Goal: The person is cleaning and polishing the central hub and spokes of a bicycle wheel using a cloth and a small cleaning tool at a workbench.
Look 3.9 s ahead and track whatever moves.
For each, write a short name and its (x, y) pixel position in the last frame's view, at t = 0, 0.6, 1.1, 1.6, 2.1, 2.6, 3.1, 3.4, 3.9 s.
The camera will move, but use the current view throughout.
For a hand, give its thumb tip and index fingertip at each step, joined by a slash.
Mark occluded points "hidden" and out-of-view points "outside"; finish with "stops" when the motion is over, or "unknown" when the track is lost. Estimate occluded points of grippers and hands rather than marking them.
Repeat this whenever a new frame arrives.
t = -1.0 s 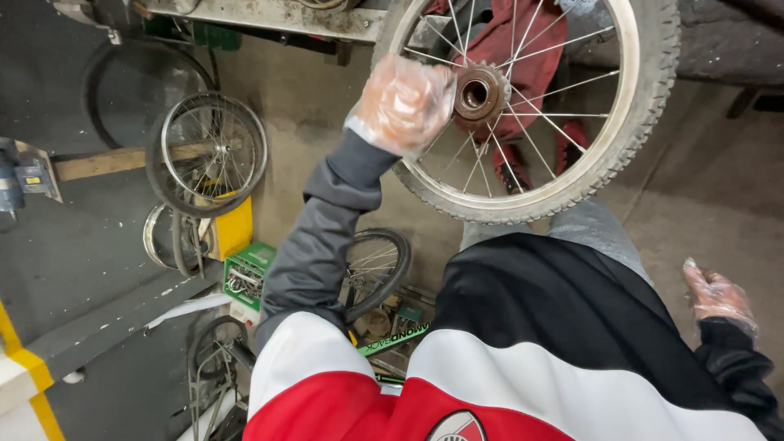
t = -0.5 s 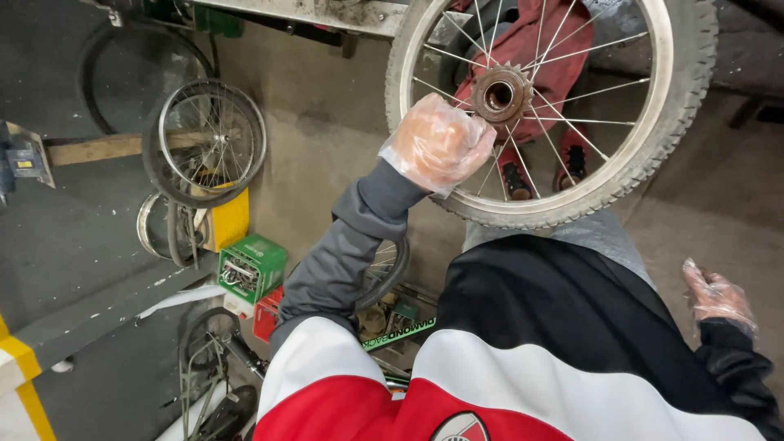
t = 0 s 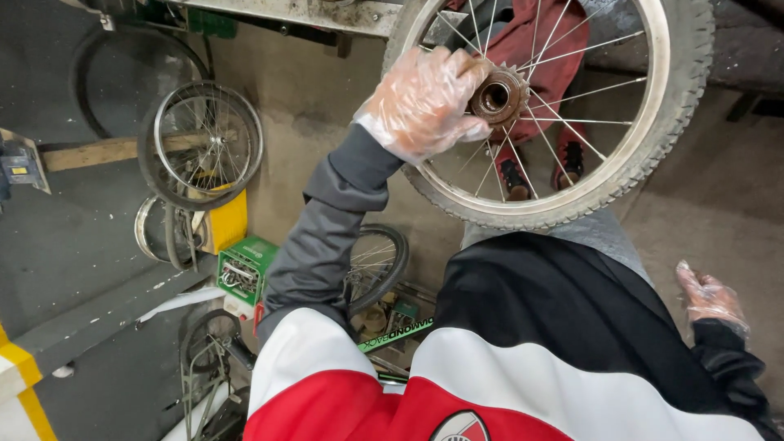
small spoked bicycle wheel with grey tire and rusty sprocket: (537, 86) (530, 85) (534, 87) (526, 83) (536, 71) (535, 69) (536, 61) (537, 57) (566, 29)
left hand: (484, 136)/(489, 57) (496, 128)/(474, 60) (511, 109)/(519, 105) (541, 116)/(541, 116) (536, 120)/(478, 92) (521, 111)/(488, 145) (424, 130)/(389, 134) (426, 185)/(426, 178) (542, 124)/(525, 118)
right hand: (681, 263)/(684, 287) (685, 257)/(687, 277) (695, 248)/(697, 273) unknown

